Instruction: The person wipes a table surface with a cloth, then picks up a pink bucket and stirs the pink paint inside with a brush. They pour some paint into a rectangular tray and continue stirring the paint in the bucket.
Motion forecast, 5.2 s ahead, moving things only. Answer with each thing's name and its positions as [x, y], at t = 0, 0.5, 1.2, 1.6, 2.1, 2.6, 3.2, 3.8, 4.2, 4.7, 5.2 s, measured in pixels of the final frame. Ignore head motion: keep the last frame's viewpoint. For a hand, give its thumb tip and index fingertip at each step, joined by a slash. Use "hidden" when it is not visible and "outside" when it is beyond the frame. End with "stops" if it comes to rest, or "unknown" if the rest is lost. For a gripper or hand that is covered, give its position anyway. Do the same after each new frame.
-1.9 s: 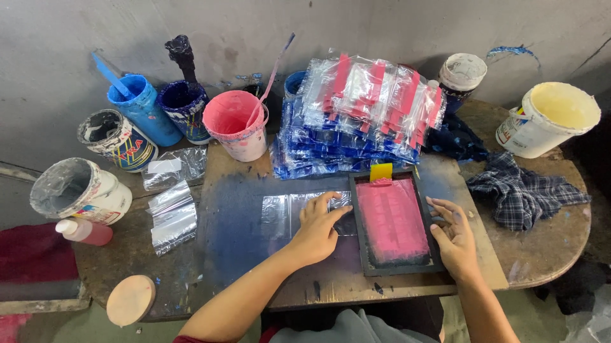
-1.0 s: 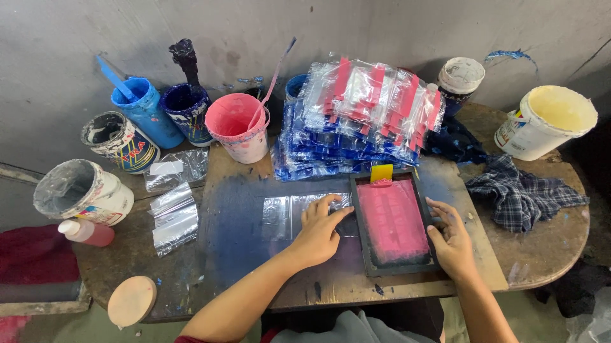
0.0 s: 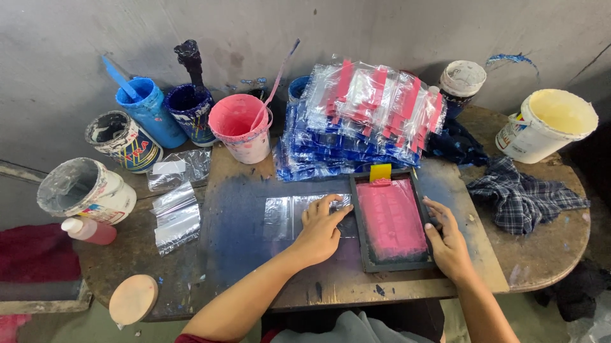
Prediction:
pink paint bucket: [242, 129] [242, 129] [242, 129] [242, 129] [242, 129] [242, 129] [238, 127] [252, 127] [256, 127] [286, 150] [290, 156]
long paint-covered stirring stick: [276, 86] [276, 86] [276, 86] [276, 86] [276, 86] [276, 86] [272, 85] [297, 101] [301, 105] [347, 149] [365, 166]
left hand: [333, 230]/[351, 208] [332, 229]/[351, 209] [334, 229]/[352, 209] [334, 228]/[353, 207] [333, 229]/[350, 210] [310, 187]/[307, 168] [274, 156]/[218, 134] [271, 156]/[225, 131] [271, 157]/[225, 132] [291, 164]/[253, 139] [292, 166]/[257, 141]
right hand: [430, 223]/[426, 200] [432, 226]/[424, 200] [433, 226]/[428, 199] [435, 228]/[432, 203] [431, 228]/[426, 200] [413, 223]/[405, 198] [300, 110]/[292, 101] [330, 123]/[324, 112] [364, 159]/[354, 144] [382, 162]/[377, 147] [388, 173]/[379, 166]

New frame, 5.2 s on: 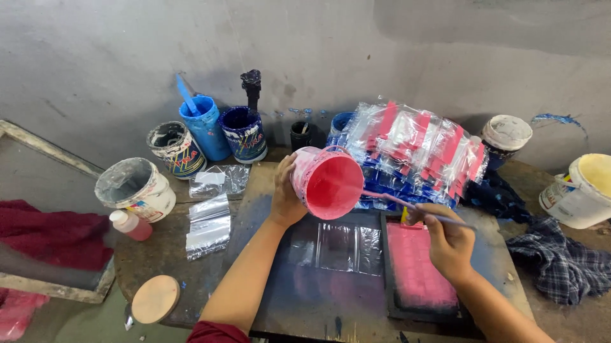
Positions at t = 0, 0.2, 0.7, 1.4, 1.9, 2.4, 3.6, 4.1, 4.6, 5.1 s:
pink paint bucket: [327, 182] [330, 182] [335, 190] [339, 194] [341, 195] [340, 195] [354, 192] [366, 204] [366, 210] [366, 210]
long paint-covered stirring stick: [401, 202] [394, 207] [402, 213] [415, 214] [414, 212] [411, 218] [425, 195] [493, 191] [496, 198] [495, 198]
left hand: [324, 193]/[297, 164] [327, 197]/[300, 164] [331, 201]/[307, 168] [331, 203]/[313, 170] [334, 208]/[314, 173] [332, 205]/[314, 171] [340, 212]/[325, 172] [348, 223]/[340, 188] [346, 226]/[344, 194] [347, 226]/[345, 196]
right hand: [423, 213]/[414, 205] [410, 222]/[403, 217] [426, 223]/[412, 219] [437, 223]/[421, 218] [436, 225]/[420, 217] [437, 225]/[421, 223] [461, 191]/[446, 193] [549, 174]/[536, 181] [548, 169]/[534, 179] [545, 170]/[532, 181]

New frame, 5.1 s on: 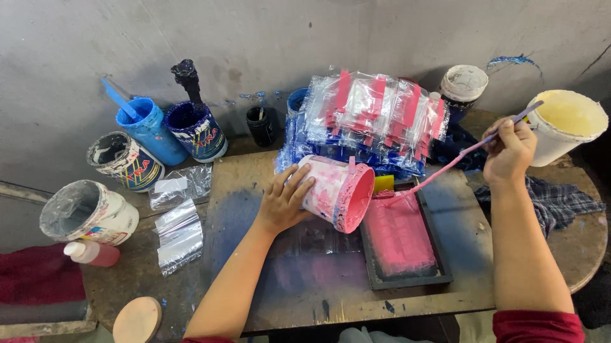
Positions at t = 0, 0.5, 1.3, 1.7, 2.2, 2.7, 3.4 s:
pink paint bucket: [336, 192] [337, 193] [335, 190] [339, 189] [267, 142] [240, 142] [244, 147]
long paint-covered stirring stick: [463, 153] [465, 155] [471, 153] [431, 147] [333, 126] [281, 101] [282, 114]
left hand: [321, 211]/[313, 181] [321, 211]/[314, 181] [322, 210]/[310, 177] [327, 212]/[313, 173] [285, 174]/[236, 147] [262, 163]/[215, 148] [231, 168]/[198, 162]
right hand: [506, 117]/[495, 130] [510, 117]/[498, 129] [519, 120]/[511, 130] [480, 125]/[466, 133] [345, 146]/[340, 129] [272, 172]/[267, 150] [333, 169]/[318, 164]

